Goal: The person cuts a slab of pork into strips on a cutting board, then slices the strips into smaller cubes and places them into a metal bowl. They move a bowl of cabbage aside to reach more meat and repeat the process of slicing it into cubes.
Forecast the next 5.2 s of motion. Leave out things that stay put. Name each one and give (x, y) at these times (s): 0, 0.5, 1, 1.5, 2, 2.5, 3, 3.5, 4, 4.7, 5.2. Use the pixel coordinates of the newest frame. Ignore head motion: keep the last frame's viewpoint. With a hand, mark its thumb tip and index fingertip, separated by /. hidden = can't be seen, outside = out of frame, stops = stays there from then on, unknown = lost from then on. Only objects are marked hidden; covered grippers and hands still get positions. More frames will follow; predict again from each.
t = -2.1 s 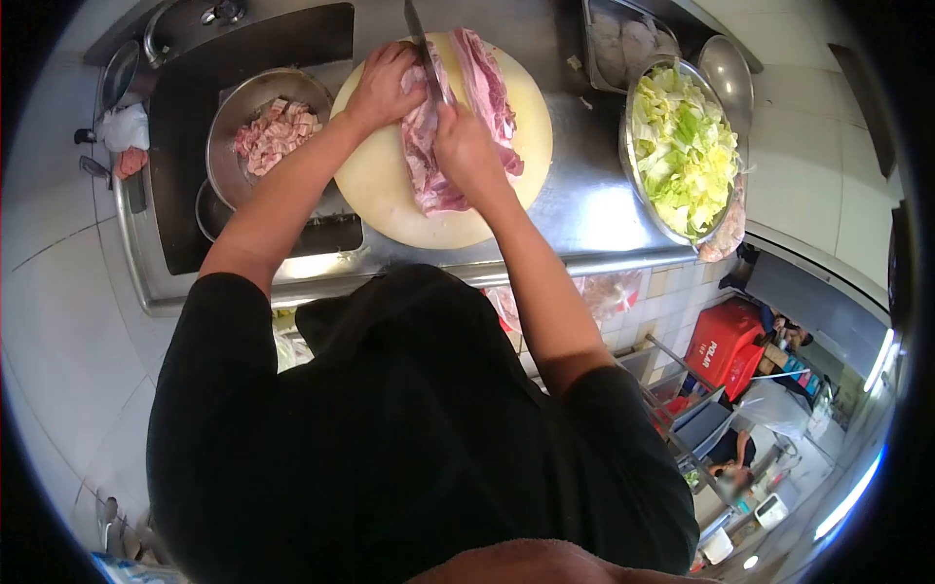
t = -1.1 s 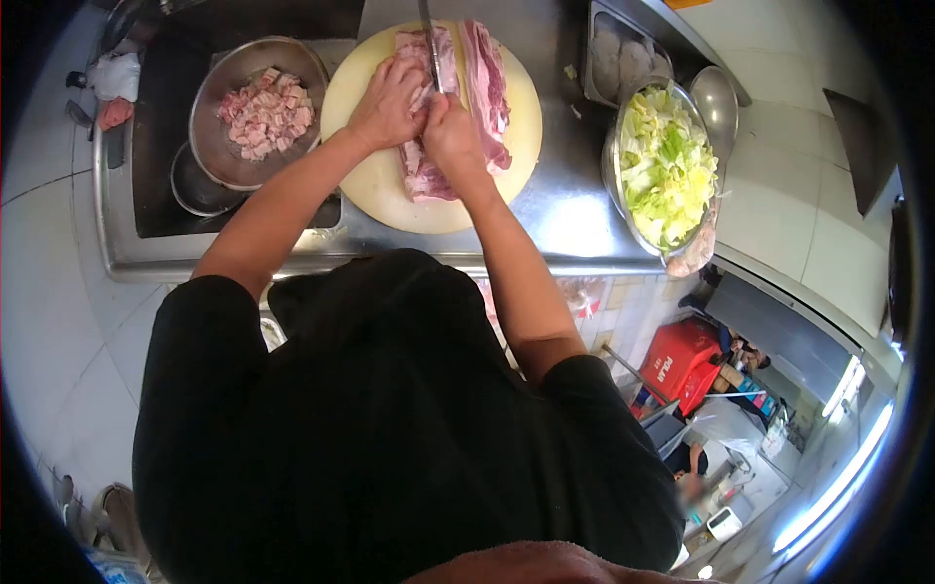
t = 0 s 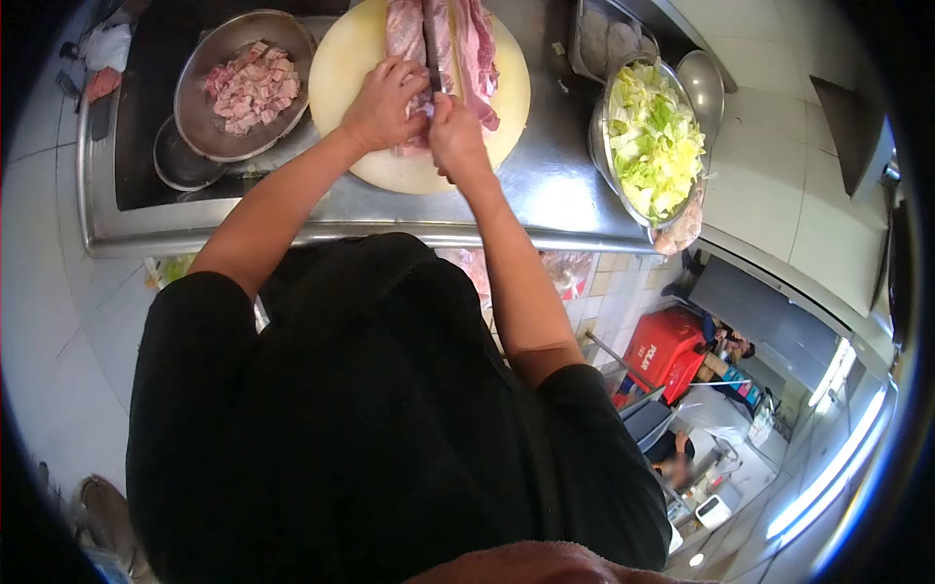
steel cleaver: (432, 51) (444, 104) (443, 110) (439, 76) outside (440, 62) (454, 139) (451, 146) (428, 18) (434, 150) (462, 183)
pork belly slab: (416, 70) (418, 83) (421, 75) (421, 70) (417, 47) (416, 51) (416, 69) (423, 77) (409, 65) (370, 99) outside
left hand: (420, 111)/(424, 77) (421, 114)/(426, 80) (418, 116)/(421, 84) (416, 53)/(411, 20) (411, 59)/(407, 29) (401, 49)/(400, 21) (392, 43)/(393, 15) (430, 106)/(391, 61) (418, 108)/(388, 76) (364, 114)/(345, 90) outside
right hand: (440, 94)/(438, 104) (457, 153)/(455, 158) (455, 170)/(452, 168) (449, 136)/(446, 139) (434, 22)/(432, 36) (449, 120)/(448, 126) (476, 194)/(471, 203) (471, 206)/(464, 202) (435, 67)/(438, 73) (455, 212)/(451, 211) (495, 238)/(483, 255)

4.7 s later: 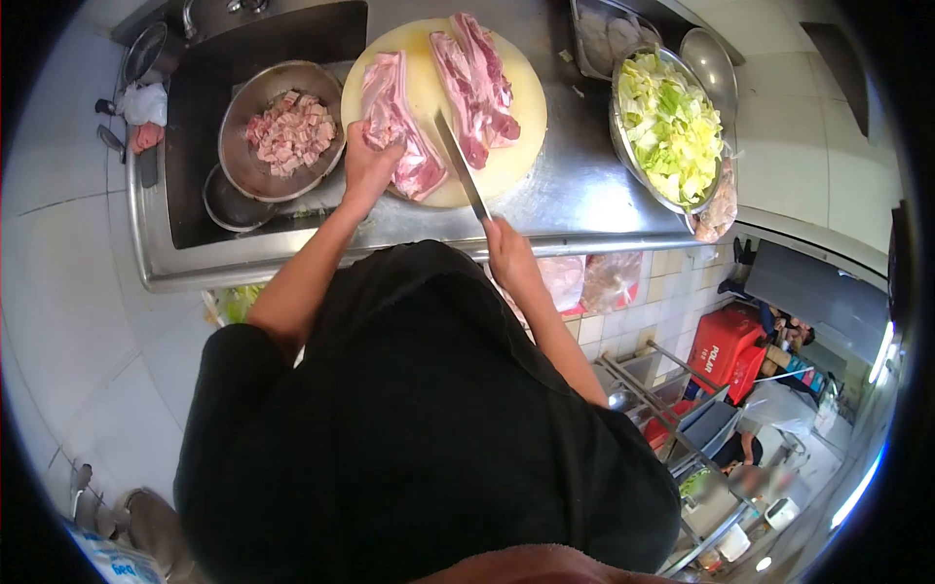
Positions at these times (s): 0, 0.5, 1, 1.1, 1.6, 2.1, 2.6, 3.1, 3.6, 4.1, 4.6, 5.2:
steel cleaver: (463, 168) (493, 194) (539, 202) (532, 199) (550, 157) (534, 167) (504, 151) (458, 56) (497, 169) (465, 73) (470, 158) (449, 123)
pork belly slab: (394, 127) (366, 9) (373, 32) stops
long pork belly strip: (459, 98) (459, 98) (473, 121) (471, 123) (476, 143) (439, 152) (423, 149) (418, 144) (415, 143) (422, 154) (413, 153) (409, 162)
left hand: (395, 144)/(374, 124) (364, 3)/outside (443, 93)/(473, 80) (433, 97)/(455, 85) (443, 134)/(456, 124) (475, 161)/(489, 141) (479, 157)/(484, 137) (477, 153)/(482, 138) (463, 159)/(469, 143) (442, 159)/(451, 137) (445, 160)/(454, 141) (424, 161)/(436, 140)
right hand: (490, 221)/(488, 222) (530, 242)/(522, 260) (551, 261)/(532, 278) (545, 258)/(528, 273) (566, 207)/(557, 215) (547, 217)/(526, 234) (533, 202)/(527, 203) (488, 92)/(485, 114) (525, 223)/(516, 236) (494, 114)/(486, 142) (492, 213)/(489, 217) (480, 177)/(474, 193)

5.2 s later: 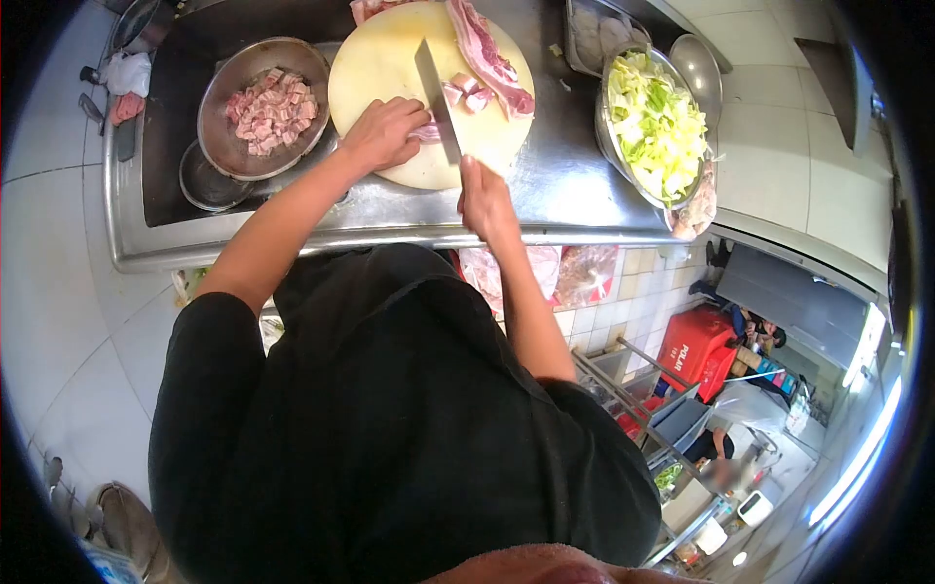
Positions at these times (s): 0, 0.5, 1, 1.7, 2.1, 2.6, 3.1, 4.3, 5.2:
steel cleaver: (440, 102) (452, 151) (421, 56) (398, 40) (415, 142) (388, 62) (439, 97) (412, 103) (402, 137)
long pork belly strip: (397, 137) (392, 140) (400, 133) (398, 139) (388, 140) (386, 142) (403, 137) (391, 141) (383, 152)
left hand: (410, 139)/(424, 119) (414, 141)/(423, 128) (397, 144)/(414, 124) (398, 151)/(411, 129) (387, 148)/(396, 126) (382, 151)/(395, 129) (403, 149)/(411, 125) (389, 155)/(395, 134) (384, 162)/(388, 145)
right hand: (467, 158)/(459, 175) (476, 208)/(471, 215) (453, 101)/(448, 134) (425, 65)/(420, 95) (446, 200)/(440, 209) (423, 100)/(418, 123) (473, 151)/(457, 172) (452, 153)/(447, 180) (443, 192)/(439, 205)

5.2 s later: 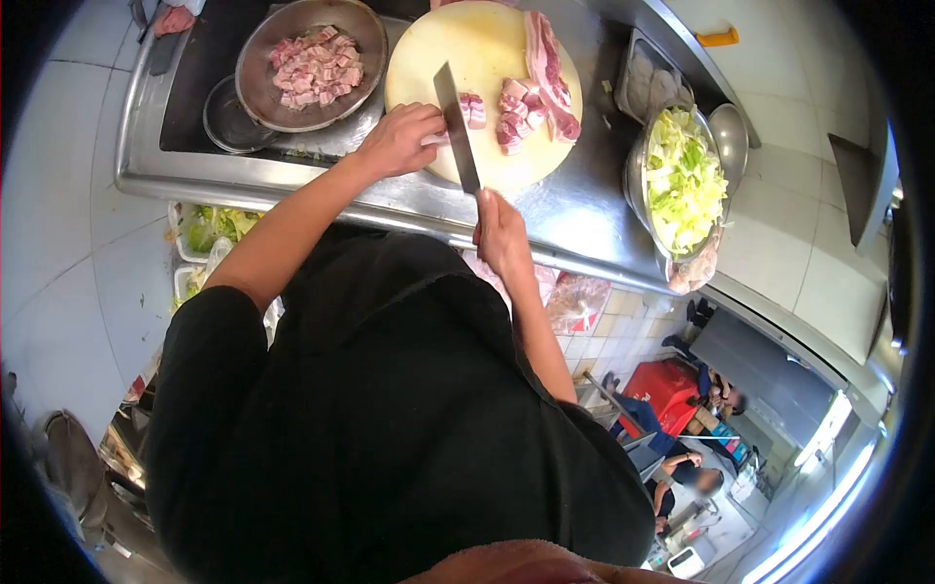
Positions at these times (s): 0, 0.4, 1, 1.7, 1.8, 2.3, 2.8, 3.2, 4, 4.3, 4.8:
steel cleaver: (457, 128) (431, 59) (451, 159) (515, 67) (535, 87) (501, 180) (421, 142) (493, 139) (445, 127) (523, 141) (573, 228)
long pork belly strip: (432, 137) (432, 143) (428, 143) (433, 117) (433, 112) hidden hidden hidden hidden hidden hidden
batch of pork cubes: (472, 109) (472, 109) (472, 109) (472, 109) (472, 109) (511, 127) (419, 70) hidden hidden hidden hidden
batch of pork cubes: (519, 114) (519, 114) (519, 114) (519, 114) (519, 114) (519, 114) (519, 114) (519, 114) (423, 57) hidden hidden
left hand: (430, 148)/(440, 132) (433, 150)/(439, 138) (424, 152)/(427, 141) (424, 122)/(429, 108) (429, 116)/(437, 99) (510, 159)/(521, 118) (432, 83)/(431, 55) (431, 37)/(421, 20) (432, 59)/(418, 45) (445, 23)/outside (527, 57)/(547, 52)
right hand: (484, 192)/(473, 204) (456, 102)/(449, 119) (476, 218)/(468, 223) (536, 129)/(511, 157) (552, 154)/(525, 183) (511, 221)/(487, 243) (438, 186)/(431, 199) (490, 209)/(486, 217) (450, 196)/(449, 186) (509, 214)/(505, 208) (536, 275)/(532, 267)

